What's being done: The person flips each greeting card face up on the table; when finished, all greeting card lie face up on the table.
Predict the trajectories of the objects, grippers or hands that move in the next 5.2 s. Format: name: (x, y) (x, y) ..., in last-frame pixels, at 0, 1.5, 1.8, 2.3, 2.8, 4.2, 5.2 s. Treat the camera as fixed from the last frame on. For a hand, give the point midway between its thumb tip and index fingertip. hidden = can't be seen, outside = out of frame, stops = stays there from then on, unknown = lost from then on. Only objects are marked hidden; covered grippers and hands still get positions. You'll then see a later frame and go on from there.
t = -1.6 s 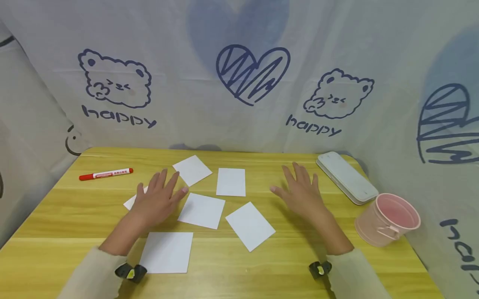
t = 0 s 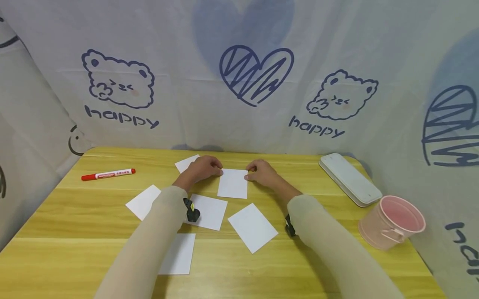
white card with red calligraphy: (233, 184) (238, 209) (236, 212) (258, 185) (255, 188) (287, 183) (287, 183)
left hand: (221, 169) (232, 181) (236, 183) (240, 181) (234, 176) (267, 172) (252, 196)
right hand: (243, 172) (253, 196) (253, 199) (271, 176) (272, 175) (294, 173) (276, 206)

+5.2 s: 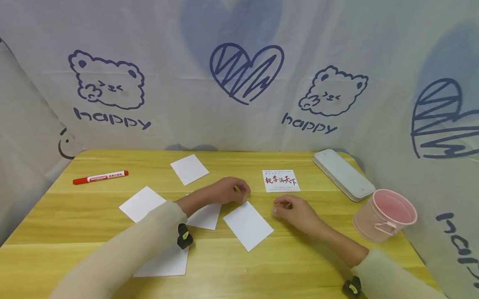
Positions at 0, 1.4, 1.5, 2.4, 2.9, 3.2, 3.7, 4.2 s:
white card with red calligraphy: (249, 226) (248, 228) (247, 228) (248, 225) (240, 216) (234, 209) (247, 195) (254, 201)
left hand: (246, 194) (243, 208) (243, 208) (246, 204) (233, 195) (227, 184) (241, 195) (244, 199)
right hand: (271, 203) (264, 226) (264, 226) (264, 221) (258, 206) (253, 199) (261, 188) (261, 185)

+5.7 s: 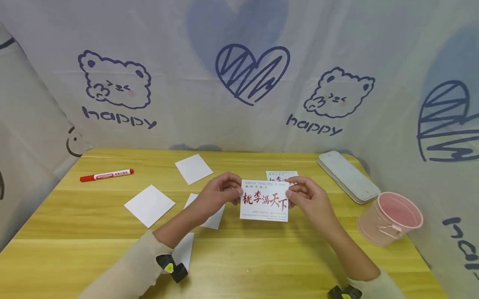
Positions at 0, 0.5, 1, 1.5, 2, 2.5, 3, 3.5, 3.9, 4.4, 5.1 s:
white card with red calligraphy: (265, 200) (293, 212) (297, 213) (295, 211) (293, 207) stops
white birthday card with red lettering: (193, 169) (193, 169) (193, 169) (193, 169) (193, 169) (193, 169) (193, 169) (193, 169) (193, 168) (198, 164) (224, 171)
left hand: (241, 185) (263, 195) (271, 198) (271, 197) (237, 175) (183, 158) (179, 162) (179, 164) (180, 162) (182, 156) (203, 164)
right hand: (282, 185) (299, 195) (302, 198) (302, 196) (282, 175) (223, 166) (209, 170) (209, 170) (210, 170) (214, 165) (245, 168)

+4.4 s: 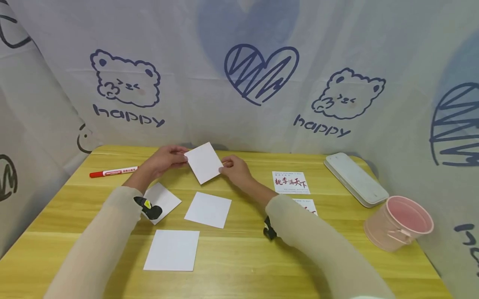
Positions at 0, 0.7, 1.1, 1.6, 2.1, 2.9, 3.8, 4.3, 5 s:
white birthday card with red lettering: (204, 163) (231, 171) (247, 181) (248, 187) (263, 187) (260, 205) (254, 189) (254, 182) (254, 181)
left hand: (189, 155) (210, 163) (225, 171) (227, 175) (237, 178) (251, 194) (236, 172) (238, 168) (239, 169)
right hand: (220, 165) (252, 168) (267, 185) (265, 194) (273, 184) (264, 188) (272, 177) (266, 169) (265, 170)

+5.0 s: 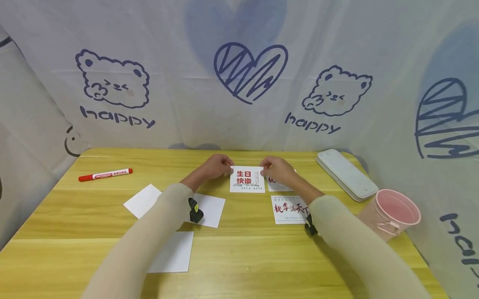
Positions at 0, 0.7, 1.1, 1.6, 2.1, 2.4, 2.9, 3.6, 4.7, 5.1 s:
white card with red calligraphy: (207, 211) (207, 211) (207, 211) (207, 211) (205, 209) (206, 208) (204, 207) (224, 200) (237, 212) (247, 208)
left hand: (232, 168) (233, 170) (221, 166) (198, 188) (194, 192) (195, 192) (194, 190) (208, 182) (226, 187) (231, 186)
right hand: (258, 168) (257, 170) (251, 165) (222, 195) (220, 199) (221, 199) (222, 197) (241, 186) (257, 200) (260, 191)

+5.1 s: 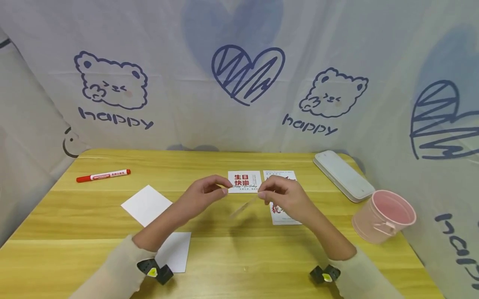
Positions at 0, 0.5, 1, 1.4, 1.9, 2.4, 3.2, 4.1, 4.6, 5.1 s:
white card with red calligraphy: (243, 208) (245, 207) (245, 177) (242, 195) (247, 213) (249, 212) stops
left hand: (229, 187) (231, 191) (221, 183) (221, 176) (228, 196) (230, 197) (183, 185) (152, 186) (148, 184) (148, 177)
right hand: (257, 192) (257, 186) (266, 171) (260, 180) (260, 197) (260, 198) (228, 193) (170, 204) (169, 204) (172, 196)

